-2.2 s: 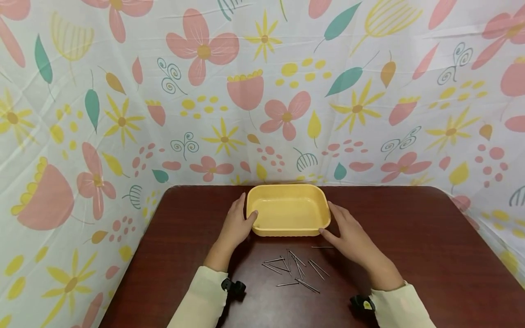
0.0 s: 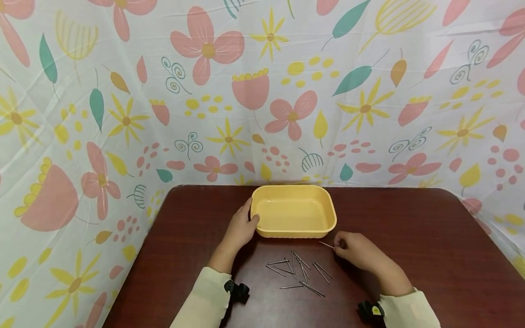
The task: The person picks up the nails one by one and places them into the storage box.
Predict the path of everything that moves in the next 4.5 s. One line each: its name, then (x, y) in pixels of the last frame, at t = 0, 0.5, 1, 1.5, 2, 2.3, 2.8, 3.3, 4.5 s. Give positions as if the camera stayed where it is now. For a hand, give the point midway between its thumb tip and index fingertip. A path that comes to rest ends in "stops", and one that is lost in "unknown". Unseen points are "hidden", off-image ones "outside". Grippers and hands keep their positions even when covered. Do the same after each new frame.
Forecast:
thin metal nail: (328, 245) (331, 242) (333, 238) (327, 235) (316, 232) (309, 228) (294, 216) (286, 212) (266, 214)
right hand: (344, 250) (343, 244) (343, 238) (336, 232) (330, 227) (321, 220) (305, 208) (296, 203) (275, 205)

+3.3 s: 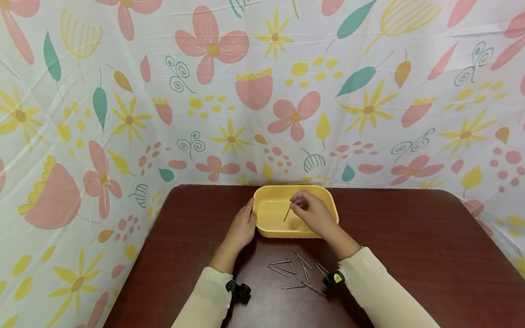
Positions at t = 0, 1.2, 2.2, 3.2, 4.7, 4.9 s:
thin metal nail: (288, 212) (268, 214) (262, 217) stops
right hand: (299, 203) (276, 205) (276, 211) (273, 218) (279, 210) (281, 216)

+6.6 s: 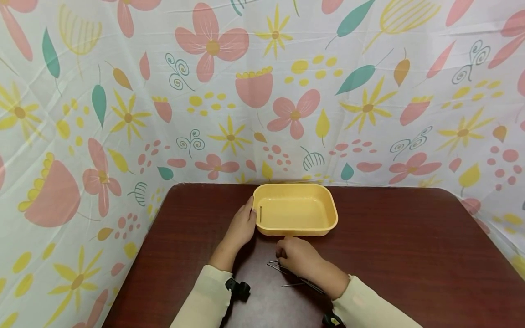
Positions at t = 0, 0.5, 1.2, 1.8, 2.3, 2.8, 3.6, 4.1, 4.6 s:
thin metal nail: (276, 261) (277, 260) (277, 258) (278, 243) (282, 235) (283, 228) (282, 217) (281, 211) (280, 204)
right hand: (288, 259) (289, 261) (288, 257) (289, 247) (290, 238) (290, 230) (284, 218) (284, 214) (283, 208)

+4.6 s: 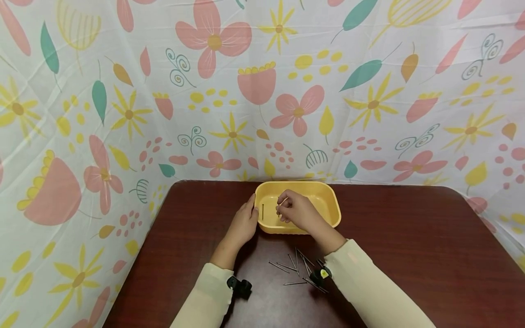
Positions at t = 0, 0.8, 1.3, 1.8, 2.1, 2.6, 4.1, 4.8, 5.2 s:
thin metal nail: (282, 203) (274, 208) (272, 210) (270, 211) (269, 211) stops
right hand: (285, 207) (290, 214) (286, 214) (283, 213) (283, 213) (281, 212) (279, 206) (284, 196) (288, 203)

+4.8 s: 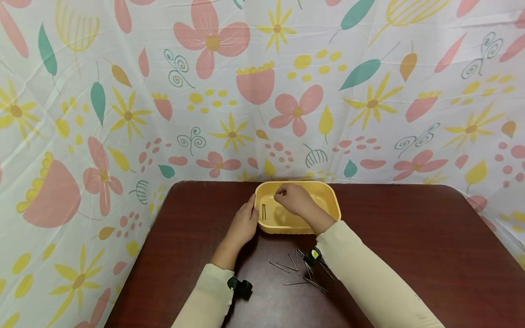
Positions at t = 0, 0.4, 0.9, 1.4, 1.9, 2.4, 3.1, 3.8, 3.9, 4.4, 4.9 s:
thin metal nail: (308, 269) (308, 269) (308, 269) (308, 269) (308, 269) (308, 269) (307, 264) (306, 259) (305, 258) (303, 244) (299, 228)
right hand: (284, 196) (288, 203) (302, 225) (313, 249) (315, 262) (317, 267) (319, 266) (317, 259) (316, 257) (313, 245) (306, 228)

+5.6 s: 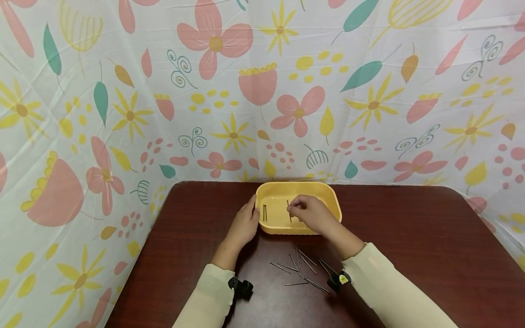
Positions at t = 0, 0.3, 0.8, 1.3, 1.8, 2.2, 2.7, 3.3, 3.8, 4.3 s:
thin metal nail: (290, 211) (285, 207) (281, 206) (277, 211) (274, 213) (273, 212) (270, 212) stops
right hand: (297, 210) (294, 207) (290, 207) (286, 212) (287, 212) (285, 211) (283, 211) stops

